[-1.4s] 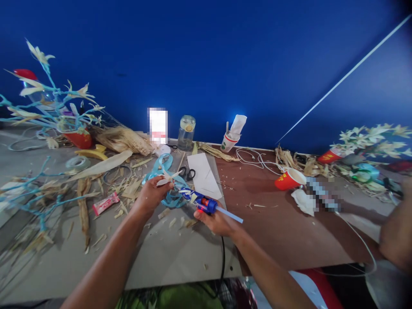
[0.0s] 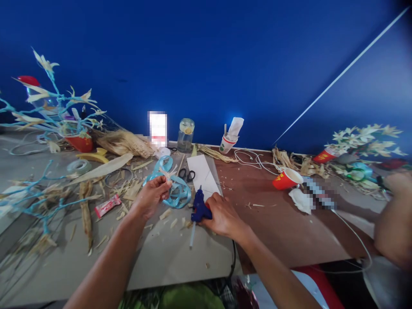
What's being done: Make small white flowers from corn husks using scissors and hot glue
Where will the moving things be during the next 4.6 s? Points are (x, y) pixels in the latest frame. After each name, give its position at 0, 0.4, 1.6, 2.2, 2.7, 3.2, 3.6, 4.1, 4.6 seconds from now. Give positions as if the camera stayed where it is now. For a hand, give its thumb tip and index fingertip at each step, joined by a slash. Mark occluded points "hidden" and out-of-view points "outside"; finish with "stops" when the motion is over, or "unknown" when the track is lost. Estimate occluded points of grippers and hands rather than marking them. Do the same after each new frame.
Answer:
black-handled scissors: (183, 174) (183, 174) (183, 174) (183, 174) (196, 175) (208, 176) (214, 170) (199, 209) (189, 210)
right hand: (204, 222)/(208, 209) (182, 187)/(179, 185) (185, 182)/(186, 183) (190, 175)/(182, 174) (185, 177)/(177, 177) (213, 167)/(208, 167) (226, 166)/(217, 164) (213, 218)/(197, 212) (194, 223)/(189, 220)

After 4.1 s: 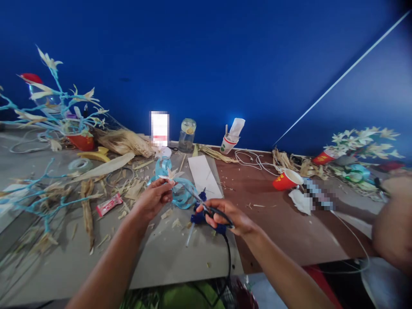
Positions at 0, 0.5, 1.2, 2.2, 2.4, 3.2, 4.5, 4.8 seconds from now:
black-handled scissors: (206, 207) (194, 209) (189, 212) (193, 212) (192, 213) (188, 215) stops
small white corn husk flower: (171, 176) (172, 176) (173, 175) (175, 175) (175, 175) (177, 176) (180, 177) (181, 178)
left hand: (176, 183)/(171, 185) (176, 183)/(170, 186) (177, 183)/(171, 186) (178, 181)/(176, 184) (180, 181)/(177, 185) (180, 182)/(178, 187) (183, 186)/(181, 191) (184, 186)/(182, 191)
right hand: (216, 217)/(199, 211) (197, 222)/(191, 219) (191, 223)/(183, 222) (197, 225)/(185, 223) (196, 227)/(184, 223) (190, 232)/(183, 226) (188, 234)/(181, 227) (186, 232)/(181, 226)

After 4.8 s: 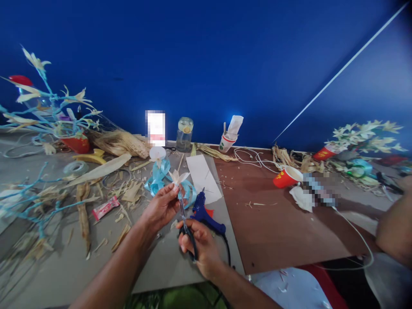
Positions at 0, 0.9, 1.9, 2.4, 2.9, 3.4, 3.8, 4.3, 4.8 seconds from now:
black-handled scissors: (184, 221) (187, 217) (189, 170) (186, 167) (191, 166) stops
small white corn husk flower: (178, 179) (180, 182) (170, 175) (169, 174) (165, 173) (169, 175) (168, 174) (165, 172) (172, 176)
left hand: (180, 188)/(179, 192) (183, 191)/(180, 195) (173, 182)/(171, 184) (172, 182)/(168, 185) (168, 180)/(165, 182) (175, 182)/(172, 180) (175, 182)/(171, 181) (169, 180)/(166, 182) (174, 183)/(171, 184)
right hand: (183, 235)/(178, 228) (184, 233)/(180, 223) (192, 176)/(192, 173) (192, 175)/(188, 169) (174, 183)/(174, 184) (178, 187)/(174, 188) (177, 189)/(172, 187) (181, 177)/(176, 185) (173, 193)/(174, 196)

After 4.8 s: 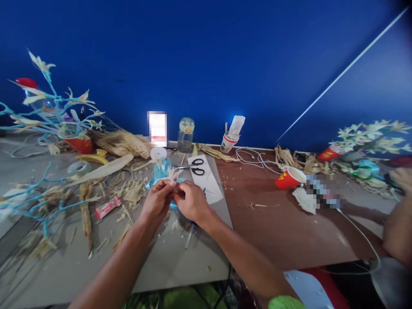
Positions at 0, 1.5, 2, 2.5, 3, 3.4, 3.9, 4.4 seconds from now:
small white corn husk flower: (173, 177) (175, 175) (174, 177) (178, 175) (183, 158) (164, 140) (161, 147) (161, 147)
left hand: (175, 184)/(172, 185) (176, 183)/(179, 181) (177, 183)/(177, 184) (180, 186)/(183, 187) (187, 194)/(189, 194) (191, 201)/(194, 205) stops
right hand: (174, 194)/(175, 197) (177, 186)/(179, 197) (180, 186)/(178, 180) (175, 180)/(177, 177) (179, 162)/(179, 160) (161, 144)/(162, 143) (161, 150)/(160, 148) (162, 151)/(161, 148)

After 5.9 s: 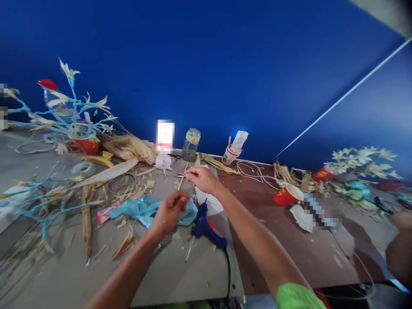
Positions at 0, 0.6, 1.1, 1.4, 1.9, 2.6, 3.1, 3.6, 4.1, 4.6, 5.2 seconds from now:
light blue ribbon: (150, 209) (150, 209) (150, 209) (150, 209) (150, 209) (150, 209) (150, 209) (150, 209) (150, 209) (162, 200) (141, 205)
small corn husk piece: hidden hidden hidden hidden (174, 180) (171, 182) (178, 182) (183, 186) (167, 179) (148, 174) (162, 178)
left hand: (185, 198)/(188, 201) (175, 192)/(179, 191) (180, 205)/(186, 201) (181, 207)/(186, 205) (164, 184)/(161, 178) (170, 185)/(168, 190) (167, 184)/(169, 183) (184, 193)/(182, 197) (172, 186)/(170, 190) (159, 181)/(156, 184) (167, 184)/(168, 188)
right hand: (187, 176)/(183, 177) (182, 182)/(177, 177) (149, 186)/(140, 187) (141, 191)/(137, 193) (178, 178)/(176, 180) (178, 179)/(177, 183) (189, 178)/(189, 183) (185, 175)/(187, 181) (182, 181)/(181, 179) (183, 189)/(178, 188) (195, 175)/(190, 172)

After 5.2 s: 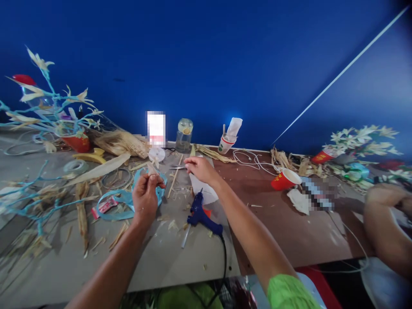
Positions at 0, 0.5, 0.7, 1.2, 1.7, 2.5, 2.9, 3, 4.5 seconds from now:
black-handled scissors: (184, 167) (189, 167) (187, 168) (200, 164) (195, 172) (193, 175) (184, 174) (188, 174) (192, 174)
small corn husk piece: (152, 170) (168, 174) (170, 177) (169, 177) (179, 182) (173, 180) (177, 186) (178, 185) (181, 179)
left hand: (157, 175)/(159, 180) (170, 179)/(170, 184) (171, 181)/(171, 184) (172, 180)/(171, 184) (177, 184)/(176, 186) (171, 180)/(171, 182) (184, 189)/(179, 193) (184, 190)/(179, 193) (181, 186)/(180, 189)
right hand: (188, 166)/(183, 163) (198, 166)/(194, 162) (197, 170)/(191, 164) (201, 170)/(197, 161) (183, 179)/(189, 167) (181, 180)/(187, 170) (180, 186)/(181, 170) (182, 184)/(184, 169) (183, 180)/(187, 170)

